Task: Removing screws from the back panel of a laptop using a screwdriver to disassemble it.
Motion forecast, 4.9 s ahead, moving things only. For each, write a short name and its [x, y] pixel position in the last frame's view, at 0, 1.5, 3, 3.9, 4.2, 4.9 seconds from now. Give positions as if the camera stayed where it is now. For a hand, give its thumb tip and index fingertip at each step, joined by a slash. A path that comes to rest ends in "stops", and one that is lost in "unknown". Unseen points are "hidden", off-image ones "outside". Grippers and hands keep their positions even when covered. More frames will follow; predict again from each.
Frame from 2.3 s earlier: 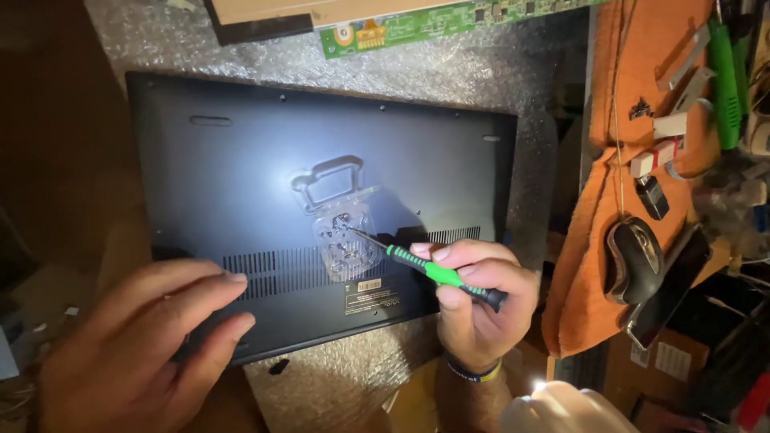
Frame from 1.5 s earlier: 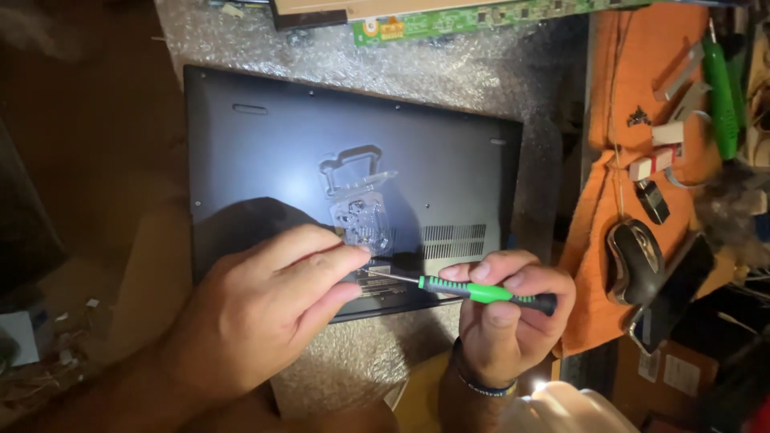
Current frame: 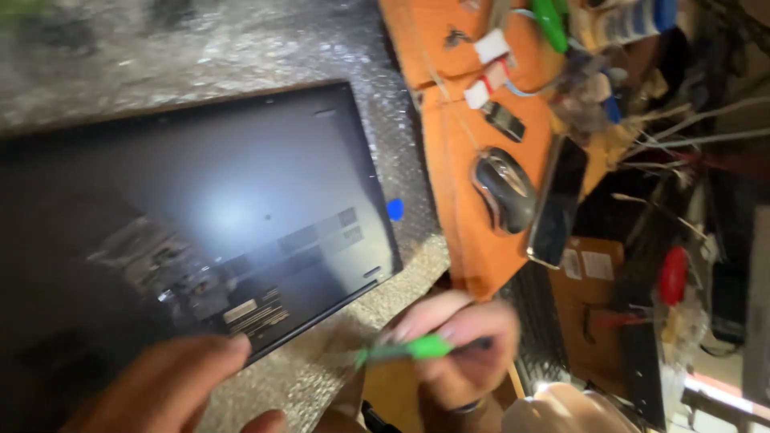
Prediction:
green and black precision screwdriver: [421, 348] [332, 217] [318, 223] [314, 233] [323, 226] [301, 278]
left hand: [277, 410]/[238, 340] [112, 388]/[84, 361] [132, 408]/[116, 376] [186, 359]/[139, 330] [171, 382]/[129, 352] [159, 388]/[119, 359]
right hand: [427, 366]/[446, 335] [295, 244]/[375, 218] [299, 264]/[327, 194] [299, 251]/[358, 230] [308, 244]/[343, 216] [297, 297]/[309, 260]

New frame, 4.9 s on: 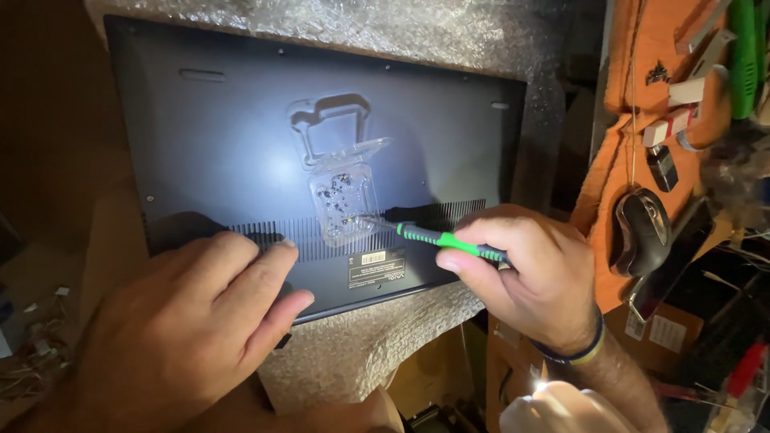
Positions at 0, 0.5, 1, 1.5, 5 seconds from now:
green and black precision screwdriver: [450, 242] [475, 237] [498, 253] [528, 312] [581, 174]
left hand: [306, 294]/[284, 256] [328, 262]/[307, 254] [367, 243]/[344, 261] [402, 306]/[407, 290] unknown
right hand: [437, 257]/[465, 228] [464, 250]/[493, 226] [495, 264]/[515, 241] [539, 329]/[543, 300] [570, 178]/[602, 167]

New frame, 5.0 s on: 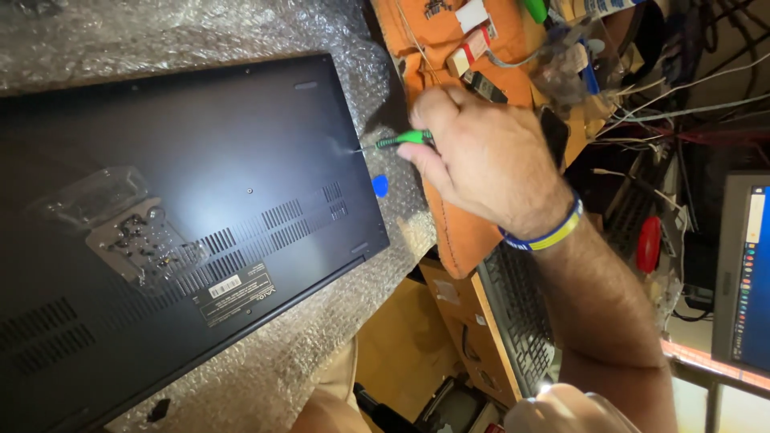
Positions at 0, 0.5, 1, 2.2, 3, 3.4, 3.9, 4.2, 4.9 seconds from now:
green and black precision screwdriver: [409, 137] [406, 138] [401, 143] [466, 266] [396, 276] [403, 300] [433, 337] [383, 351] [399, 378]
dark gray laptop: [168, 223] [168, 223] [168, 223] [160, 235] [168, 256] [194, 317] [187, 329] stops
clear plastic screw case with hinged lid: [144, 243] [144, 243] [144, 243] [144, 243] [144, 243] [144, 243] [144, 243] [180, 346] [174, 356]
right hand: [399, 145]/[426, 123] [390, 148]/[445, 134] [389, 156]/[421, 138] [478, 279]/[503, 250] [364, 282]/[380, 233] [371, 311]/[392, 256] [408, 330]/[402, 306] [355, 359]/[345, 327] [430, 385]/[405, 373]

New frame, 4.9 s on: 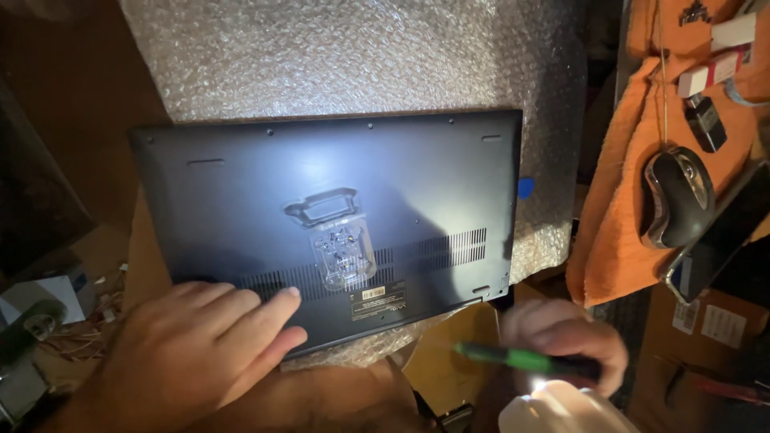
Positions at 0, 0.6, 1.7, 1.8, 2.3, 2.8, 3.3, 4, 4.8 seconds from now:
green and black precision screwdriver: [523, 360] [423, 290] [464, 321] [465, 322] [451, 332] [522, 301] [467, 129] [445, 117] [437, 112]
left hand: [305, 331]/[288, 299] [282, 328]/[270, 296] [328, 307]/[337, 301] [328, 307]/[334, 302] [321, 309]/[326, 314] [330, 312]/[313, 243] [244, 282]/[216, 228] [253, 286]/[234, 245] [300, 331]/[295, 301]
right hand: [554, 382]/[537, 357] [442, 326]/[441, 281] [518, 342]/[481, 305] [521, 346]/[483, 307] [498, 356]/[468, 317] [545, 319]/[548, 293] [470, 140]/[485, 117] [417, 129]/[488, 118] [400, 136]/[462, 93]

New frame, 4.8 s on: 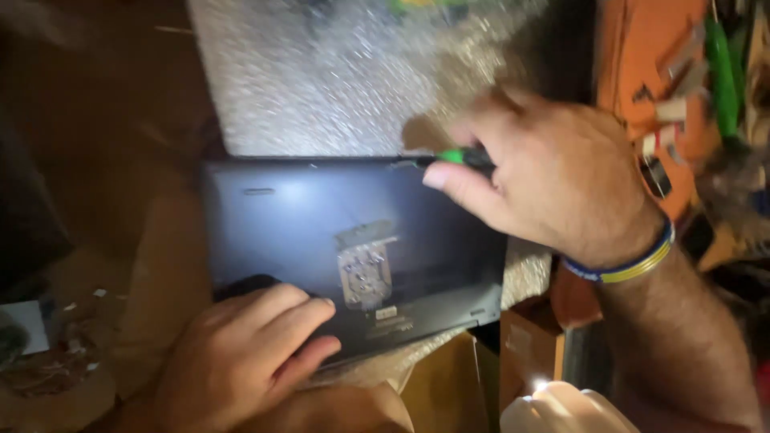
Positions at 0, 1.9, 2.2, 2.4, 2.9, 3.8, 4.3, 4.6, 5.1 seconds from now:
green and black precision screwdriver: [455, 156] hidden hidden [543, 266] [546, 353] [458, 318] [449, 308] [445, 305] [459, 321]
left hand: [334, 340]/[329, 313] [353, 343]/[339, 308] [351, 337]/[339, 306] [371, 333]/[357, 301] [357, 325]/[343, 285] [327, 323]/[316, 292] [333, 323]/[324, 291] [334, 322]/[324, 288] [371, 297]/[369, 277]

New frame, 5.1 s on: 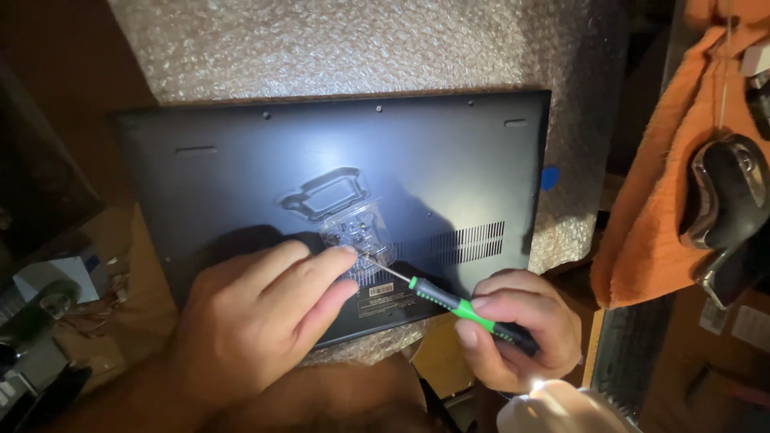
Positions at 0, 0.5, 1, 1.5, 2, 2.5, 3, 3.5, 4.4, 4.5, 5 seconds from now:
green and black precision screwdriver: [467, 310] [479, 333] [507, 333] [505, 343] [515, 343] [510, 344] [652, 206] [585, 114] [662, 227] [673, 273] outside
left hand: [354, 284]/[351, 260] [356, 284]/[351, 287] [359, 302]/[353, 297] [313, 331]/[340, 298] [315, 334]/[346, 289] [380, 310]/[401, 295] [290, 361]/[322, 285] [180, 329]/[205, 271] [358, 260]/[371, 229] [408, 276]/[436, 233] [436, 398]/[461, 368]
right hand: [463, 317]/[479, 303] [477, 347]/[484, 325] [515, 344]/[512, 324] [509, 361]/[512, 336] [531, 358]/[523, 336] [528, 370]/[517, 331] [636, 213]/[660, 206] [571, 123]/[594, 107] [651, 234]/[679, 211] [662, 285]/[685, 256] outside/[667, 422]

